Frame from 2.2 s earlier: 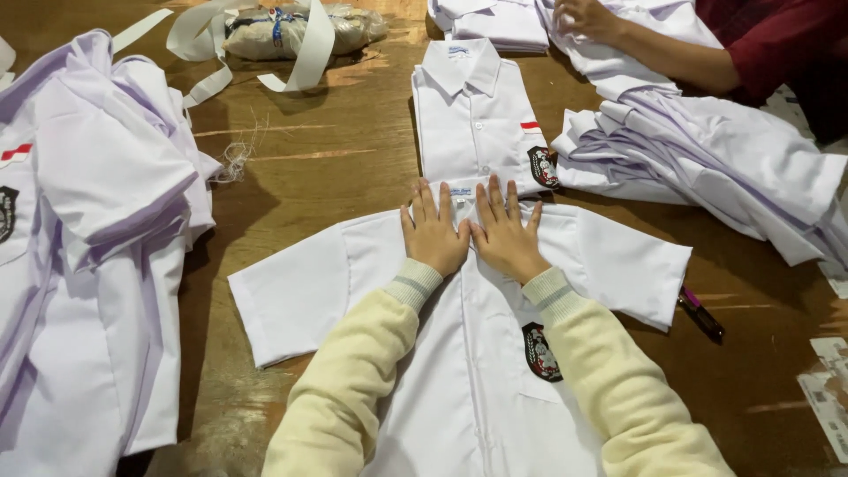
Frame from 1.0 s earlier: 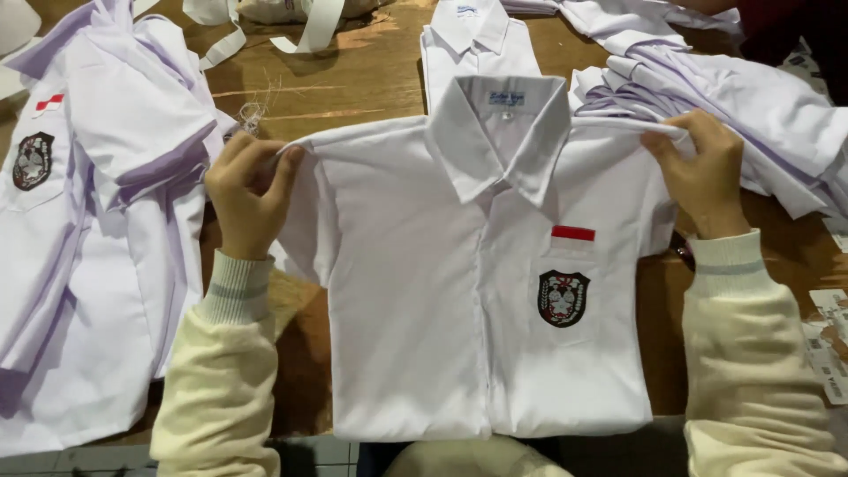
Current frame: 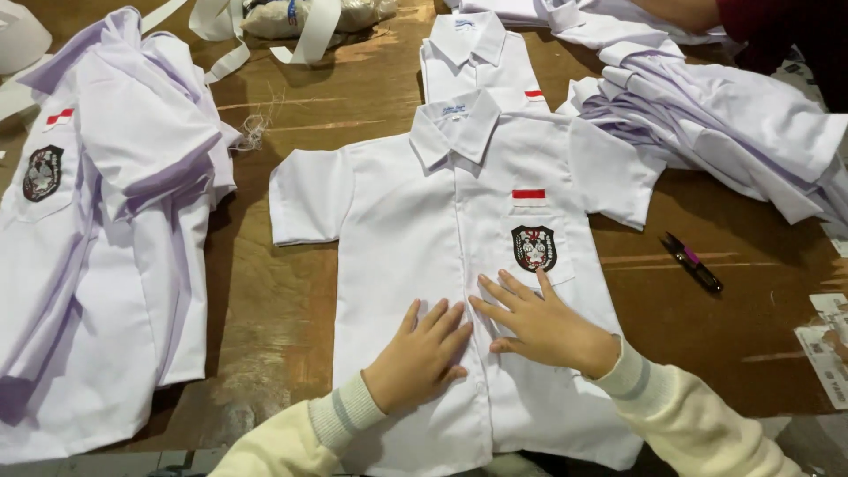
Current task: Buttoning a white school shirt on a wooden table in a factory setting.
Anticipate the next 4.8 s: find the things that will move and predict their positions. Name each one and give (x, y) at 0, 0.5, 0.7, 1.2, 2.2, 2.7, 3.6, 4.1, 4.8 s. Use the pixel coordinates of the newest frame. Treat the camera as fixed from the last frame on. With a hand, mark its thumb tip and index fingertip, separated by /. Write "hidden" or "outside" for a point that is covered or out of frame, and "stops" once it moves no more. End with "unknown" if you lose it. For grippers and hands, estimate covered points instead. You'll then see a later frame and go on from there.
left hand: (469, 372)/(468, 325) (472, 420)/(472, 404) (473, 435)/(474, 416) (467, 438)/(464, 440) outside outside (480, 360)/(475, 335) (461, 356)/(459, 339) (450, 207)/(447, 200)
right hand: (490, 348)/(471, 298) (503, 426)/(481, 379) (500, 432)/(491, 407) (497, 420)/(507, 428) (494, 454)/(496, 436) (491, 431)/(480, 401) (491, 428)/(480, 397) (527, 360)/(518, 334) (464, 205)/(475, 205)

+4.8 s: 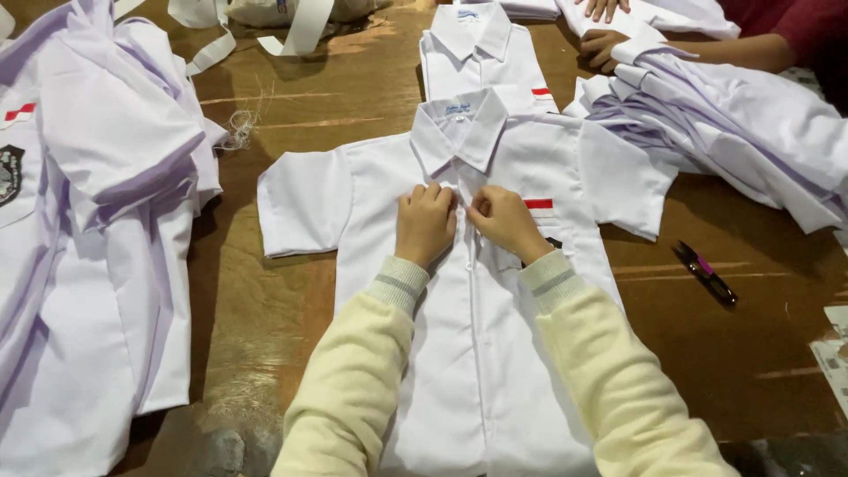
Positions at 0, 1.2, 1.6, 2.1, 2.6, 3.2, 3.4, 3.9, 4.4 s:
left hand: (452, 212)/(450, 205) (467, 213)/(464, 209) (466, 210)/(463, 205) (467, 211)/(462, 202) (467, 210)/(456, 196) (467, 211)/(455, 199) (466, 212)/(455, 198) (472, 220)/(460, 202) (463, 217)/(457, 202)
right hand: (467, 210)/(479, 210) (475, 202)/(472, 202) (476, 200)/(472, 200) (475, 212)/(471, 202) (474, 211)/(474, 197) stops

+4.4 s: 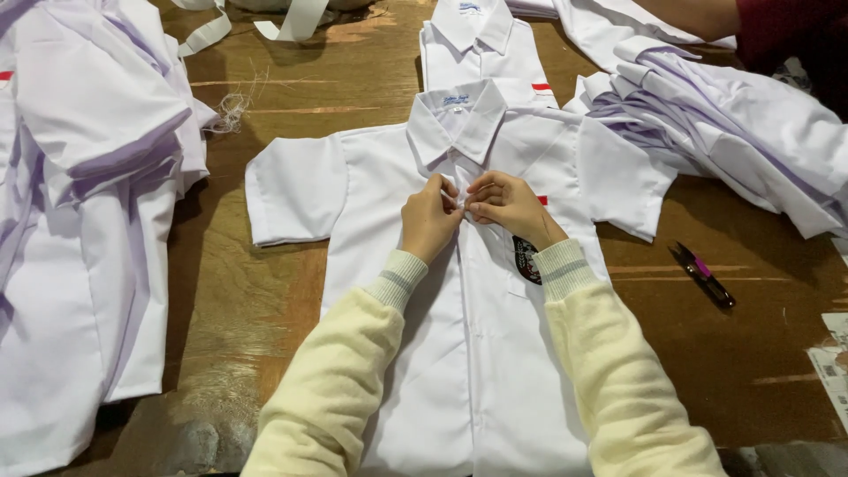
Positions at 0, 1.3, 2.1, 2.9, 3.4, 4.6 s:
left hand: (459, 213)/(453, 197) (455, 211)/(444, 194) (456, 206)/(443, 187) (444, 199)/(448, 184) (445, 190)/(455, 159) (456, 159)/(446, 159)
right hand: (469, 208)/(468, 189) (465, 204)/(464, 195) (464, 209)/(462, 194) (472, 210)/(480, 196) (438, 323)/(451, 271) (435, 347)/(445, 282)

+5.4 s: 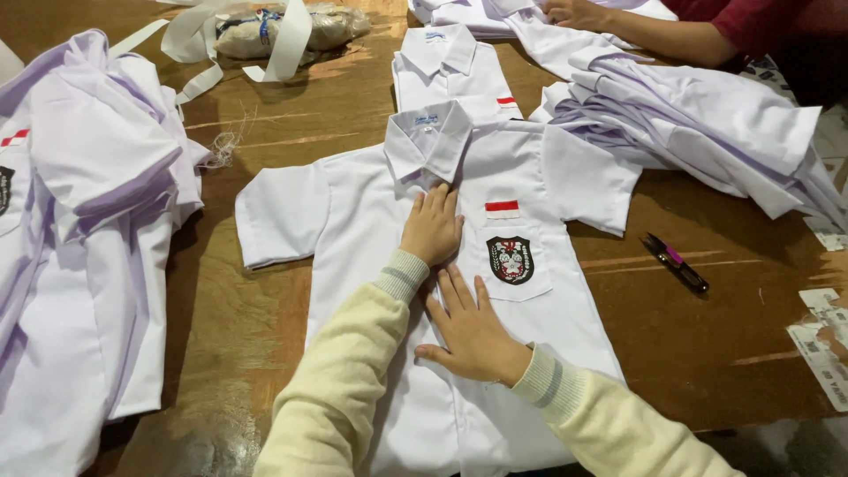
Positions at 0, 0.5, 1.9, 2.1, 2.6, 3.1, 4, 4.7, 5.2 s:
left hand: (462, 216)/(455, 191) (442, 198)/(456, 187) (437, 271)/(431, 270) stops
right hand: (411, 354)/(430, 298) (429, 302)/(432, 286) (453, 276)/(452, 272) (451, 274)/(450, 268) (451, 269)/(449, 264) (450, 267)/(448, 261) (451, 271)/(446, 263) (454, 268)/(451, 259) (458, 272)/(456, 247)

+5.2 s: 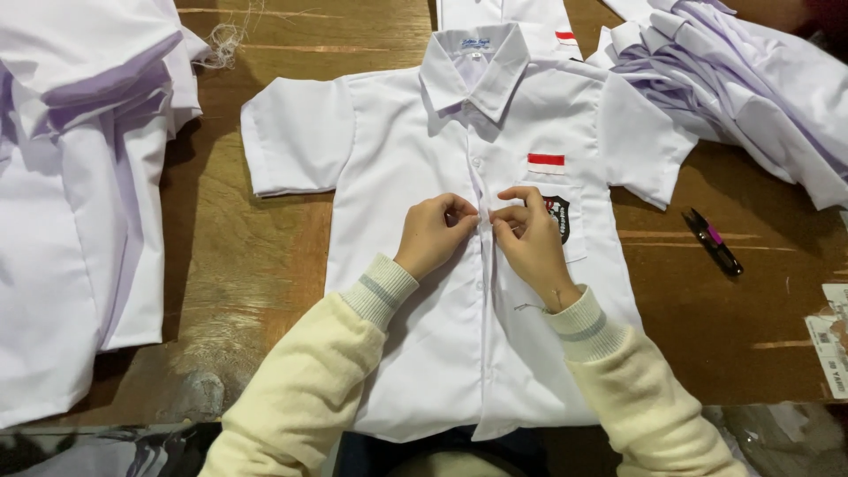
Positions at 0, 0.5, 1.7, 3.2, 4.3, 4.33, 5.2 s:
right hand: (500, 226)/(502, 199) (479, 225)/(512, 191) (486, 222)/(512, 184) (487, 223)/(504, 187) (490, 218)/(487, 198) stops

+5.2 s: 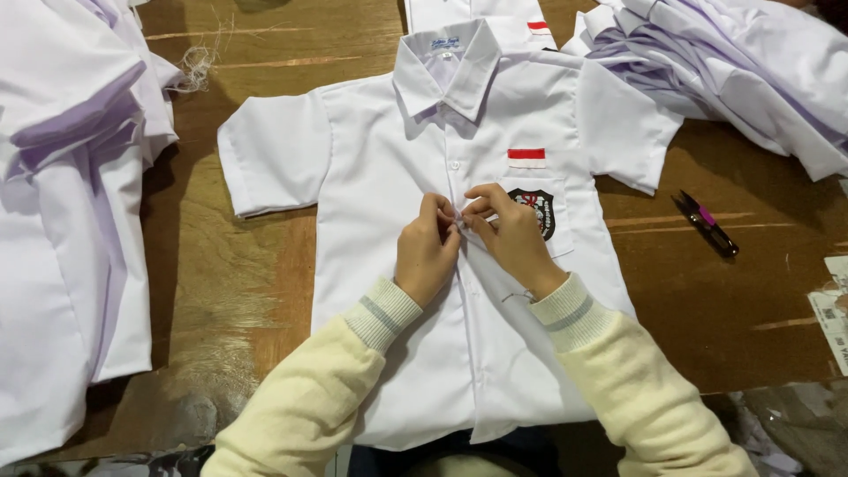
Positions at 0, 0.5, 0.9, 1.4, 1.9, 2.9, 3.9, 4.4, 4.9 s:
left hand: (452, 229)/(448, 217) (451, 230)/(449, 221) (453, 228)/(447, 219) (453, 228)/(464, 218) (459, 227)/(457, 204) (457, 229)/(437, 199) (462, 234)/(441, 206) (458, 232)/(441, 210) (458, 228)/(439, 215)
right hand: (467, 215)/(469, 197) (467, 209)/(458, 200) (466, 210)/(459, 196) (466, 226)/(471, 220) stops

